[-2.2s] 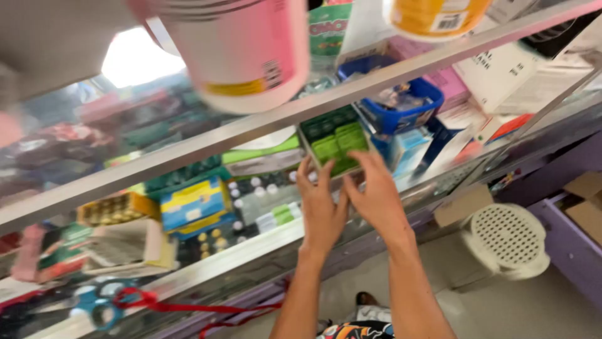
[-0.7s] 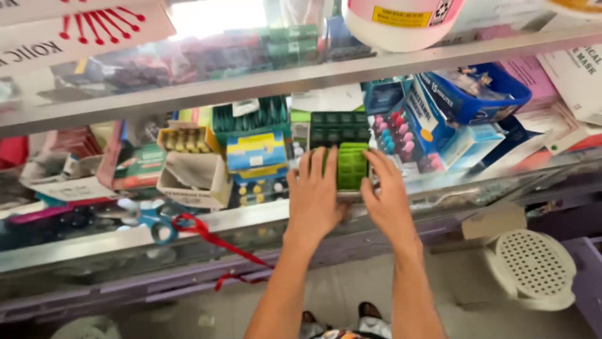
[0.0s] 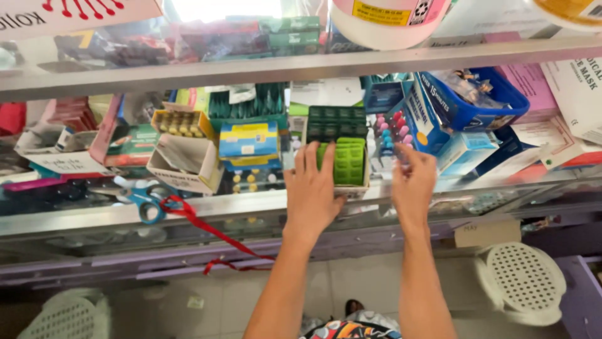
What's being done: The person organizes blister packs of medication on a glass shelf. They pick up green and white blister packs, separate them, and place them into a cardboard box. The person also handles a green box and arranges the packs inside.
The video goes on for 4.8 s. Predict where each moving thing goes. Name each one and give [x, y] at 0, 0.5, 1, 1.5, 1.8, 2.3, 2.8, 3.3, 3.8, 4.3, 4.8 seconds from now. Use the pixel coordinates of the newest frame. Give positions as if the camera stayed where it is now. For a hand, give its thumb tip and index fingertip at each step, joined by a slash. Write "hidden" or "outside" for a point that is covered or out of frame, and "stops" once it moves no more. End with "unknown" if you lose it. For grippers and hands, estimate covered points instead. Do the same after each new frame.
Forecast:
stack of light green blister packs: [343, 162] [342, 160] [343, 155] [347, 171] [346, 177] [343, 184] [344, 170] stops
left hand: [341, 199]/[331, 144] [343, 198]/[330, 146] [344, 193]/[330, 137] [344, 192]/[331, 152] [340, 195]/[332, 172] [340, 195]/[330, 181] [326, 176]/[335, 161] [326, 184]/[327, 170] [340, 177]/[327, 155] [333, 171]/[331, 167] [333, 172]/[329, 172]
right hand: [397, 162]/[397, 146] [361, 174]/[359, 137] [353, 170]/[357, 130] [350, 179]/[361, 159] [348, 189]/[357, 167] [350, 192]/[354, 176] [361, 176]/[358, 157] [356, 178]/[349, 161] [356, 175]/[354, 156] [357, 172]/[353, 168] [361, 164]/[352, 168]

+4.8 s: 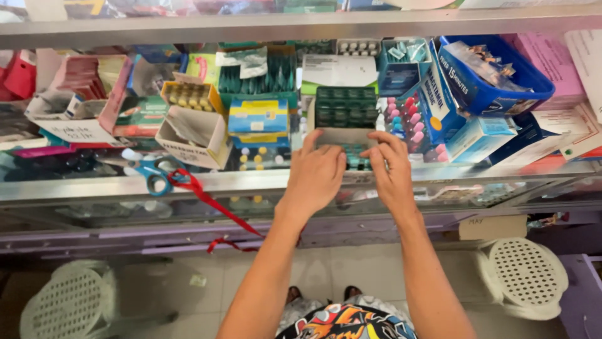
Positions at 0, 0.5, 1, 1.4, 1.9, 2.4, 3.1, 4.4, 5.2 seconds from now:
white cardboard box with dark green blister packs: [344, 129] [344, 129] [344, 129] [344, 129] [346, 128] [376, 131] [382, 130] stops
small yellowish open cardboard box: [344, 151] [343, 150] [346, 150] [346, 149] [350, 150] [376, 153] stops
stack of light green blister packs: [353, 158] [351, 156] [355, 157] [347, 155] [351, 154] [375, 157] stops
left hand: [343, 157]/[338, 157] [356, 158]/[339, 145] [343, 156]/[341, 138] [322, 149]/[317, 125] [328, 149]/[312, 125] [371, 177]/[335, 130] [370, 173]/[341, 129] stops
right hand: [373, 150]/[363, 154] [372, 148]/[365, 144] [377, 147]/[369, 145] [369, 145]/[368, 130] [364, 136]/[361, 128] [395, 127]/[393, 125] [388, 168]/[388, 136] [391, 173]/[391, 145] [391, 169]/[392, 145]

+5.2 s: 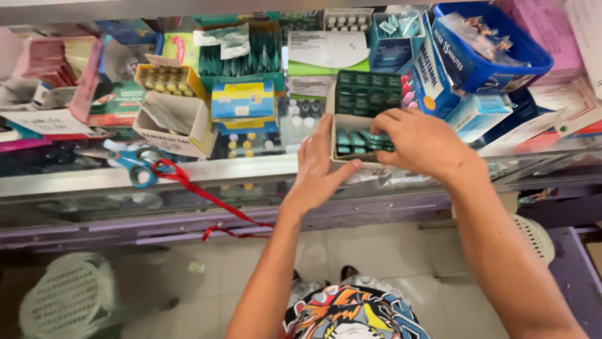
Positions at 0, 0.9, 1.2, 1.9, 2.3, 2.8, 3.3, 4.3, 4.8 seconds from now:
white cardboard box with dark green blister packs: [367, 117] [375, 112] [380, 109] [388, 119] stops
small yellowish open cardboard box: [365, 139] [381, 127] [391, 124] [345, 117] [298, 147] [308, 143] [309, 157] stops
stack of light green blister packs: [363, 142] [384, 129] [393, 124] [350, 121] [305, 153] [311, 147] [315, 154] stops
single light green blister pack: hidden hidden hidden hidden hidden hidden [322, 121] [310, 117] [310, 118]
left hand: [358, 165]/[326, 116] [365, 163]/[331, 117] [384, 162]/[346, 119] [309, 174]/[278, 136] [302, 176]/[295, 148] [316, 168]/[300, 138] [311, 138]/[300, 120] [299, 127]/[289, 107] [299, 129]/[289, 110]
right hand: [378, 157]/[378, 132] [391, 149]/[398, 124] [400, 144]/[406, 119] [359, 145]/[365, 112] [310, 169]/[312, 143] [327, 160]/[326, 143] [346, 107]/[342, 100] [321, 126]/[327, 105] [322, 127]/[326, 106]

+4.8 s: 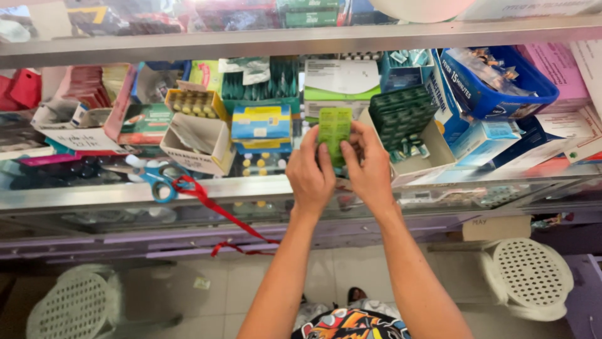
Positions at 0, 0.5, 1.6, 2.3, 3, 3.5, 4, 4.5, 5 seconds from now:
small yellowish open cardboard box: [340, 174] [340, 174] [340, 174] [340, 174] [340, 174] [325, 162] [341, 148] [339, 145] [324, 146]
stack of light green blister packs: [339, 170] [339, 170] [339, 170] [339, 170] [339, 170] [330, 166] [340, 159] [337, 157] [329, 150]
single light green blister pack: [334, 136] [333, 134] [327, 131] [328, 132] [341, 153] hidden hidden hidden hidden
left hand: [323, 146]/[315, 127] [323, 147]/[311, 131] [326, 159]/[307, 132] [326, 162]/[307, 134] [324, 168]/[310, 141] [324, 165]/[317, 146] [333, 159]/[332, 147] [333, 158]/[329, 141] [324, 154]/[320, 143]
right hand: [345, 145]/[349, 124] [347, 141]/[349, 120] [335, 142]/[345, 111] [334, 145]/[350, 110] [353, 152]/[358, 144] [341, 167]/[331, 155] [334, 153]/[341, 153] [334, 150]/[341, 153] [333, 156]/[337, 141]

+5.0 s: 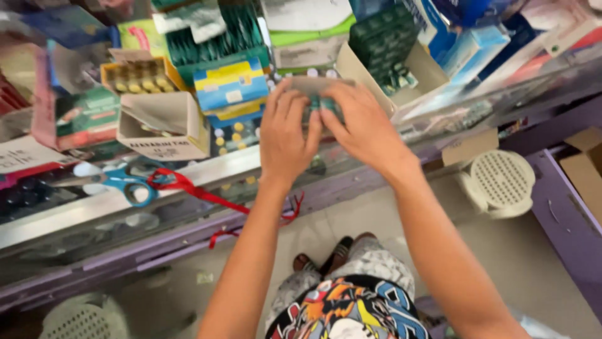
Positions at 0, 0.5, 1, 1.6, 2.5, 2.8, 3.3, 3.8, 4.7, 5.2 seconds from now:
stack of light green blister packs: [320, 106] [311, 107] [311, 110] [307, 108] [317, 110] [326, 110] [325, 106] [319, 104] [325, 86] [318, 90]
left hand: [315, 113]/[307, 101] [312, 112]/[299, 87] [300, 111]/[293, 86] [302, 116]/[295, 87] [314, 123]/[303, 96] [316, 124]/[305, 99] [312, 115]/[303, 98] [306, 115]/[297, 101] [304, 112]/[295, 97] [306, 114]/[299, 96]
right hand: [326, 112]/[327, 94] [327, 132]/[319, 94] [322, 149]/[306, 91] [319, 143]/[306, 91] [327, 132]/[307, 108] [326, 125]/[326, 118] [333, 122]/[321, 101] [324, 109]/[329, 80] [335, 91]/[345, 57] [328, 93]/[331, 62]

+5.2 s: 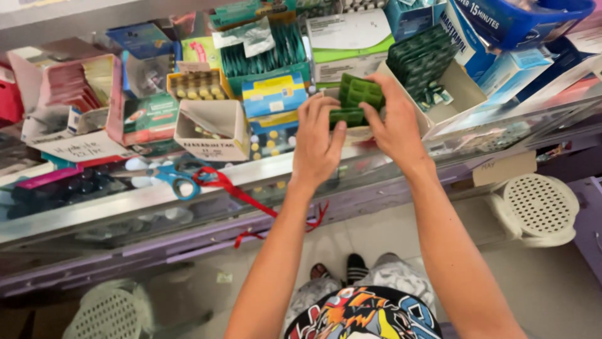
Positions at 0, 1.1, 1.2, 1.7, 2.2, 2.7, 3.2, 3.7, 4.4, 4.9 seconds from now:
left hand: [343, 123]/[338, 106] [347, 130]/[333, 89] [347, 132]/[333, 92] [346, 133]/[322, 88] [348, 131]/[333, 100] [347, 126]/[327, 100] [346, 122]/[327, 92] [349, 124]/[331, 88] [356, 129]/[323, 83] [352, 123]/[332, 86]
right hand: [365, 105]/[370, 77] [367, 110]/[377, 83] [365, 113]/[374, 86] [365, 112]/[376, 84] [366, 112]/[371, 85] [367, 108]/[378, 78] [357, 124]/[371, 78] [360, 120]/[369, 83] [362, 108]/[368, 80] [361, 107]/[363, 88]

